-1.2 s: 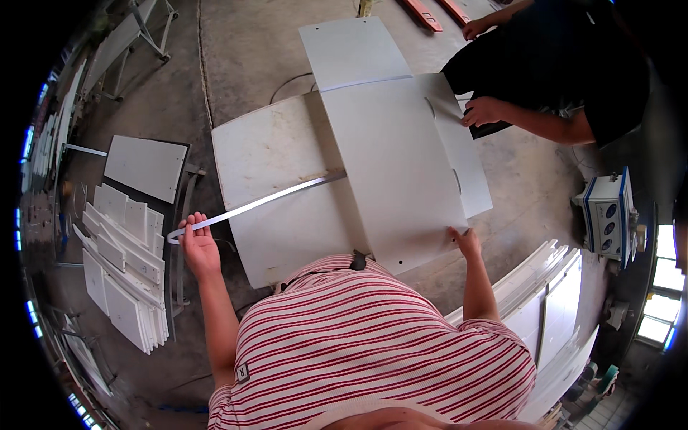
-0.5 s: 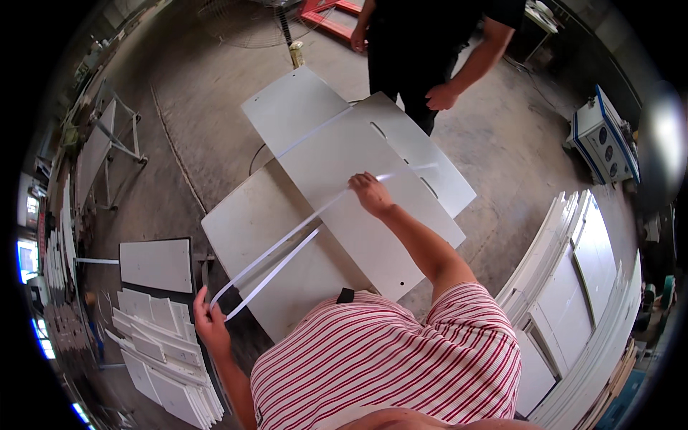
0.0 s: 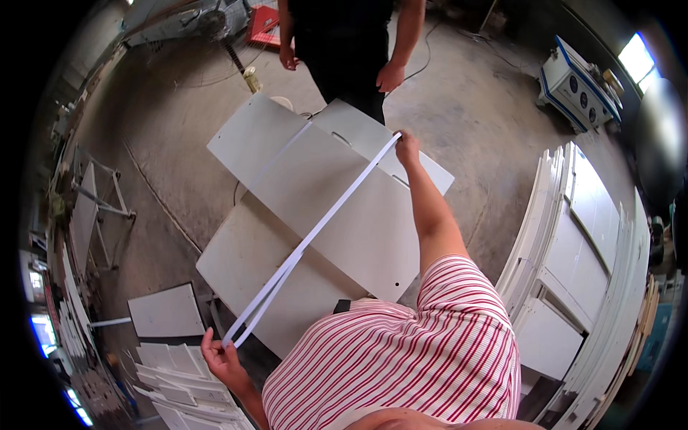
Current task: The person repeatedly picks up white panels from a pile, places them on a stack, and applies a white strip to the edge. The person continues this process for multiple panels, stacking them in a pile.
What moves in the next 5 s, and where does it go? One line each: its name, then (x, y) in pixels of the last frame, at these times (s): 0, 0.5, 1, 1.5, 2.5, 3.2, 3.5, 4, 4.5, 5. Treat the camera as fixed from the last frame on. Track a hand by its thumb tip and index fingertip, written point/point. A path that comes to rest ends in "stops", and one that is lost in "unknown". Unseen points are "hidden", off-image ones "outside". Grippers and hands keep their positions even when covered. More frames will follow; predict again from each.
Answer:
white plastic strip: (296, 255) (290, 253) (330, 218) (330, 218) (330, 218) (330, 218) (330, 218) hidden hidden hidden
bundle of long white panels: (323, 191) (323, 191) (321, 195) (305, 202) (319, 253) stops
left hand: (228, 344)/(209, 332) (230, 341)/(217, 329) (278, 303)/(266, 291) (292, 340)/(284, 331) (306, 373)/(303, 368) (330, 366)/(326, 360) (338, 376)/(333, 371) (351, 408)/(348, 405) outside outside
right hand: (398, 137)/(394, 134) (375, 163)/(380, 157) (418, 215)/(430, 212) (409, 228)/(422, 209) (356, 300)/(360, 279) (353, 319)/(347, 303) (344, 334)/(333, 323) (351, 372)/(341, 369) (344, 405)/(339, 401) (313, 395)/(309, 392)

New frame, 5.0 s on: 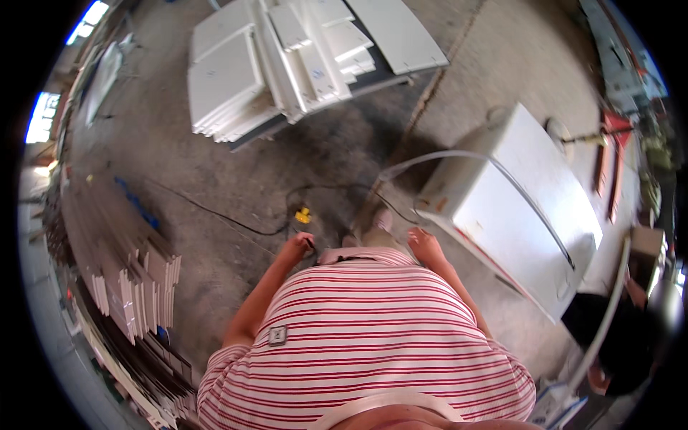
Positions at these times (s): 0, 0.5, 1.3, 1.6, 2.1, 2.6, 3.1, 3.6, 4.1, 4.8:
bunch of square white panels with label: (224, 77) (224, 77) (226, 79) (217, 72) (216, 102) (256, 84) (446, 129) (510, 168) stops
left hand: (306, 237)/(311, 238) (263, 165)/(266, 166) (203, 125)/(201, 134) (202, 128)/(202, 134) (202, 155)/(211, 164) (209, 147)/(223, 156) (388, 103)/(381, 116) (456, 173)/(455, 162) (236, 127)/(243, 129) (213, 127)/(215, 131)
right hand: (411, 238)/(411, 231) (424, 209)/(424, 208) (281, 91)/(282, 83) (258, 90)/(268, 85) (255, 102)/(276, 99) (314, 104)/(326, 112) (470, 206)/(457, 216) (527, 244)/(529, 243) (416, 151)/(414, 152) (351, 104)/(354, 108)

